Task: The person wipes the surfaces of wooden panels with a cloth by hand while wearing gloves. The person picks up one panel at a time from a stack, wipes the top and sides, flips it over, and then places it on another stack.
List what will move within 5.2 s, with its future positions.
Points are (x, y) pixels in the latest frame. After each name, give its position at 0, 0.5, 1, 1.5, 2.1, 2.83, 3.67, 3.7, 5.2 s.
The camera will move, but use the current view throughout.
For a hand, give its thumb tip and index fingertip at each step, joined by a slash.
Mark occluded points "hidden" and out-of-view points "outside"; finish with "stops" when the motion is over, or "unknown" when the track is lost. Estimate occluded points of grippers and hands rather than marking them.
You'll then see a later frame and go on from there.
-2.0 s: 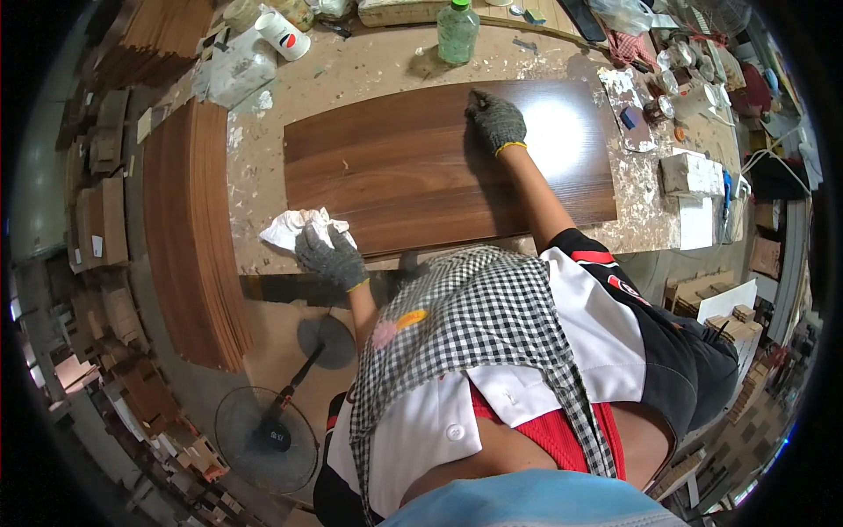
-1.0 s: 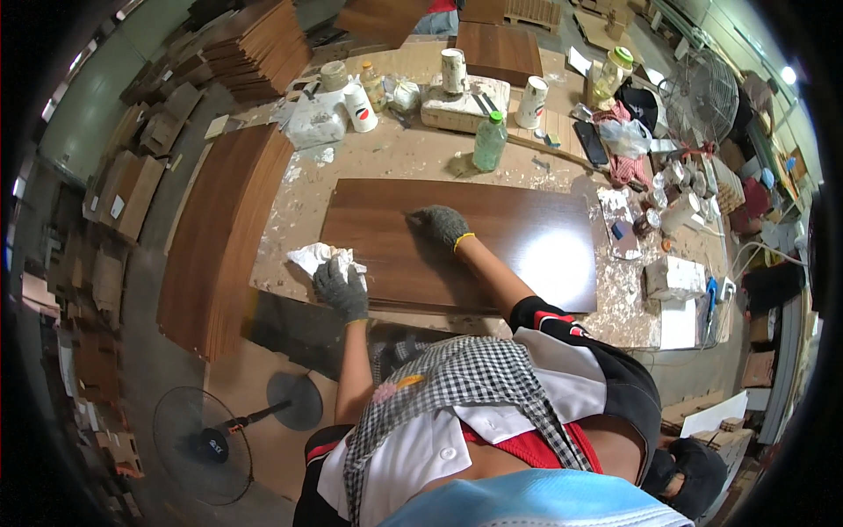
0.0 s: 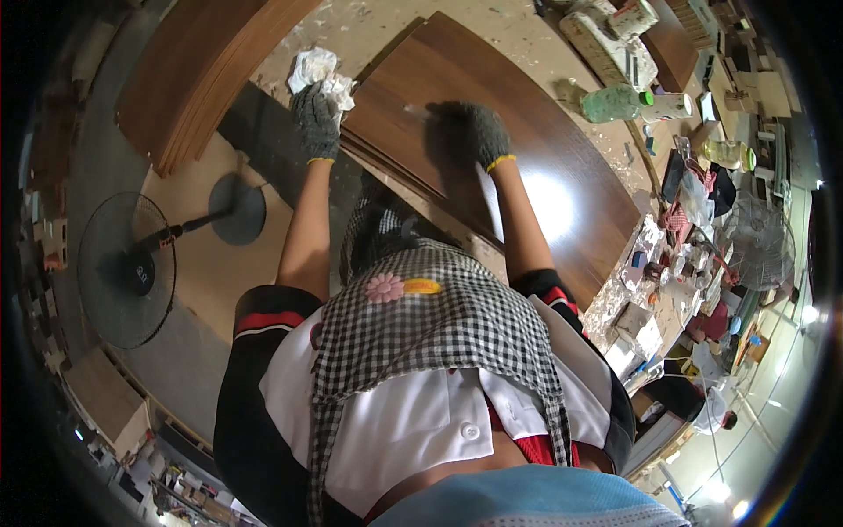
white wiping cloth: (320, 74) (314, 87) (275, 144) (392, 174) (523, 174) (635, 250) (639, 94) (639, 94) (639, 78)
thin metal blade: (421, 111) (398, 89) (522, 158) (664, 236) hidden hidden hidden hidden hidden
left hand: (319, 99)/(317, 86) (312, 106)/(311, 107) (241, 140)/(238, 130) (361, 147)/(364, 120) (534, 148)/(535, 136) (587, 229)/(594, 196) (360, 101)/(338, 99) (360, 101)/(339, 100) (370, 96)/(355, 94)
right hand: (439, 121)/(437, 111) (403, 98)/(394, 89) (540, 164)/(535, 158) (652, 250)/(650, 248) (631, 265)/(646, 253) (598, 230)/(628, 210) (628, 97)/(641, 94) (628, 97)/(642, 94) (624, 79)/(646, 74)

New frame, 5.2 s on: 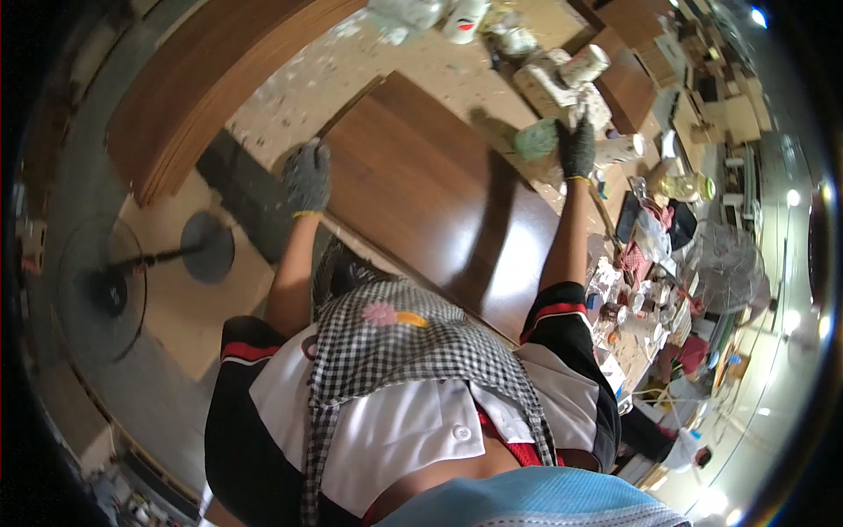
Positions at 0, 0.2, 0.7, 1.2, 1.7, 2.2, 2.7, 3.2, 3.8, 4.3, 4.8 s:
white wiping cloth: (577, 116) (577, 133) (432, 219) (485, 266) (467, 243) (421, 195) (397, 185) (511, 324) (461, 242) (399, 175) (487, 289)
left hand: (322, 150)/(313, 146) (314, 154)/(307, 149) (306, 155)/(309, 152) (303, 159)/(307, 157) (305, 161)/(308, 157) (307, 157)/(311, 156) (301, 161)/(306, 157) (296, 159)/(301, 153) stops
right hand: (561, 119)/(586, 111) (560, 142)/(578, 127) (367, 194)/(374, 167) (433, 247)/(429, 217) (408, 226)/(406, 200) (357, 183)/(357, 158) (330, 167)/(337, 147) (483, 275)/(492, 258) (404, 201)/(403, 182) (324, 158)/(333, 145) (528, 233)/(520, 228)

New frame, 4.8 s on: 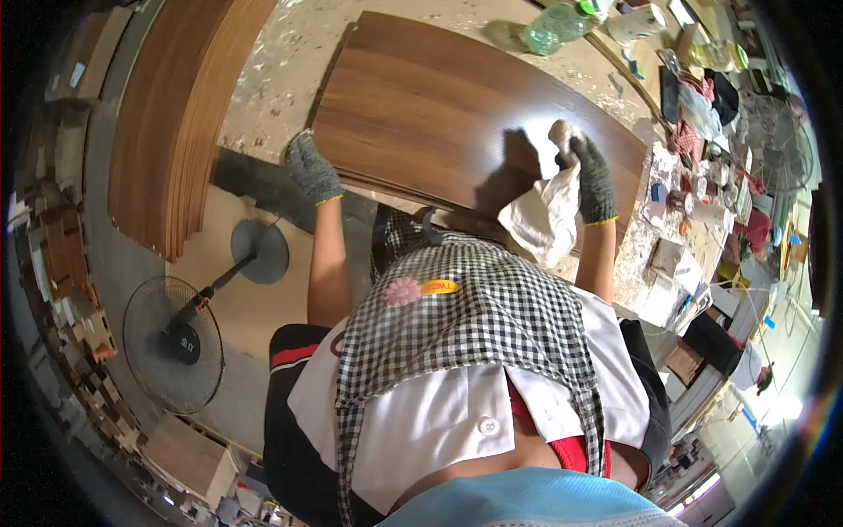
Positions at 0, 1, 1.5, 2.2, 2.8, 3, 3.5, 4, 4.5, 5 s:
white wiping cloth: (547, 208) (556, 65) (562, 64) (559, 92) (530, 162) (483, 161) (526, 178) (549, 191) (430, 130) (593, 183)
left hand: (303, 139)/(309, 132) (296, 142)/(297, 135) (288, 145)/(284, 139) (284, 152)/(283, 140) (302, 147)/(296, 138) (312, 142)/(305, 132) (313, 141)/(310, 134) stops
right hand: (576, 139)/(565, 135) (568, 1)/outside (584, 12)/(602, 6) (604, 38)/(607, 37) (481, 138)/(475, 107) (387, 153)/(384, 124) (441, 161)/(428, 133) (474, 173)/(466, 145) (334, 134)/(329, 106) (613, 133)/(625, 136)

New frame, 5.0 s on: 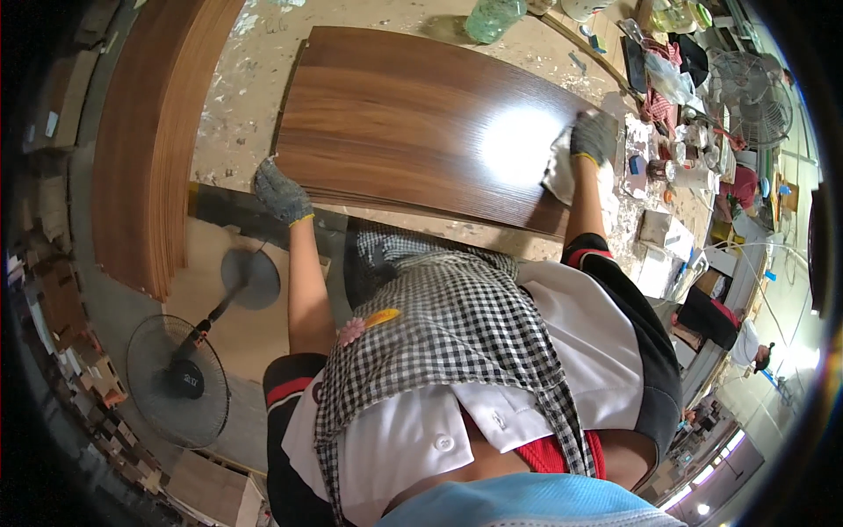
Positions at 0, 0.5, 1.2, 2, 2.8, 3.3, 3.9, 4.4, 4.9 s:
white wiping cloth: (566, 165) (403, 95) (552, 246) (570, 257) (581, 247) (591, 273) (580, 201) (587, 229) (558, 264)
green plastic bottle: (495, 17) (495, 17) (495, 17) (495, 17) (495, 17) (495, 17) (495, 17) (495, 17) (464, 0)
left hand: (269, 166)/(274, 159) (264, 170)/(268, 159) (248, 155)/(245, 150) (543, 107)/(530, 71) (545, 114)/(530, 75) (545, 112)/(530, 75) (546, 111)/(532, 76) (547, 102)/(534, 68) outside
right hand: (579, 111)/(593, 111) (328, 85)/(330, 69) (583, 198)/(599, 197) (590, 213)/(590, 211) (596, 192)/(594, 190) (592, 213)/(591, 211) (603, 137)/(600, 138) (605, 174)/(600, 175) (576, 247)/(585, 237)

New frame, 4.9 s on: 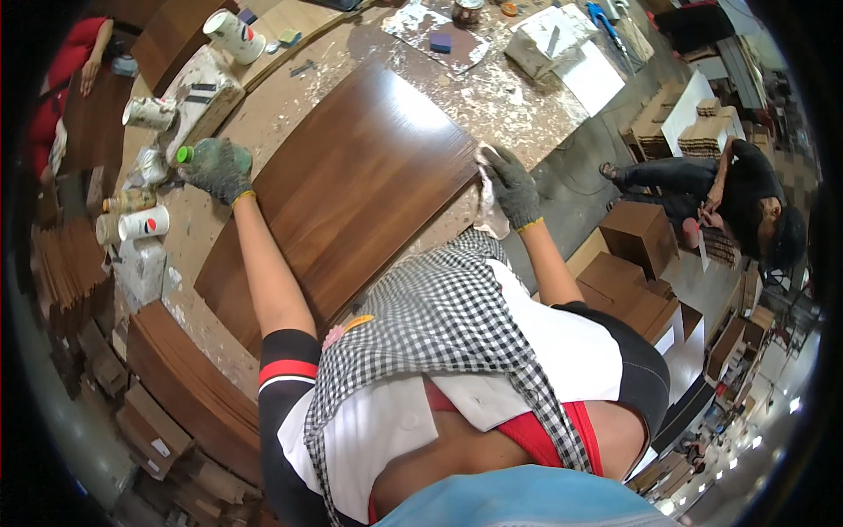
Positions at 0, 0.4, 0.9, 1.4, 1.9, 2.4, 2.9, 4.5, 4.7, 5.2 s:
white wiping cloth: (490, 200) (488, 195) (381, 182) (347, 174) (484, 157) (460, 148) (448, 161) (425, 205) (486, 174) (476, 189)
green plastic bottle: (217, 159) (229, 141) (307, 117) (299, 119) (247, 124) (261, 129) stops
left hand: (197, 165)/(193, 160) (254, 133)/(227, 124) (298, 131)/(305, 99) (289, 132)/(291, 98) (268, 119)/(241, 114) (286, 137)/(266, 151) (297, 134)/(288, 142) (333, 220)/(316, 205) (321, 234)/(304, 222) (250, 314)/(232, 327)
right hand: (487, 170)/(486, 152) (509, 149)/(508, 130) (383, 118)/(375, 103) (357, 124)/(356, 104) (480, 107)/(462, 94) (413, 112)/(408, 97) (384, 157)/(376, 139) (375, 238)/(359, 218) (433, 172)/(431, 152) (450, 201)/(435, 173)

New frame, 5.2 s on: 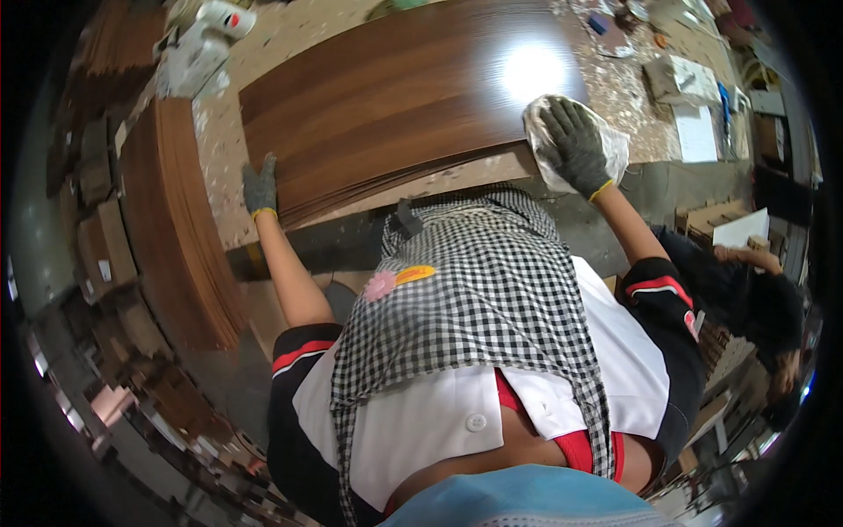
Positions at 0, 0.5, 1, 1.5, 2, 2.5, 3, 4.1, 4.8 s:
white wiping cloth: (580, 145) (374, 162) (547, 141) (356, 159) (631, 153) (428, 60) (415, 113) (471, 114) (471, 114)
small blue sanding block: (598, 24) (598, 24) (598, 24) (598, 24) (598, 24) (598, 24) (598, 24) outside (389, 18)
left hand: (275, 149)/(246, 156) (280, 151)/(255, 150) (279, 156)/(268, 162) (280, 155)/(270, 169) (270, 159)/(265, 163) (267, 162)/(261, 162) (269, 168)/(262, 169) (264, 162)/(255, 172) (271, 160)/(258, 170)
right hand: (549, 142)/(552, 109) (324, 222)/(290, 204) (481, 169)/(465, 144) (293, 221)/(270, 209) (616, 121)/(614, 108) (384, 43)/(392, 18) (343, 142)/(324, 122) outside (383, 24)/(390, 25)

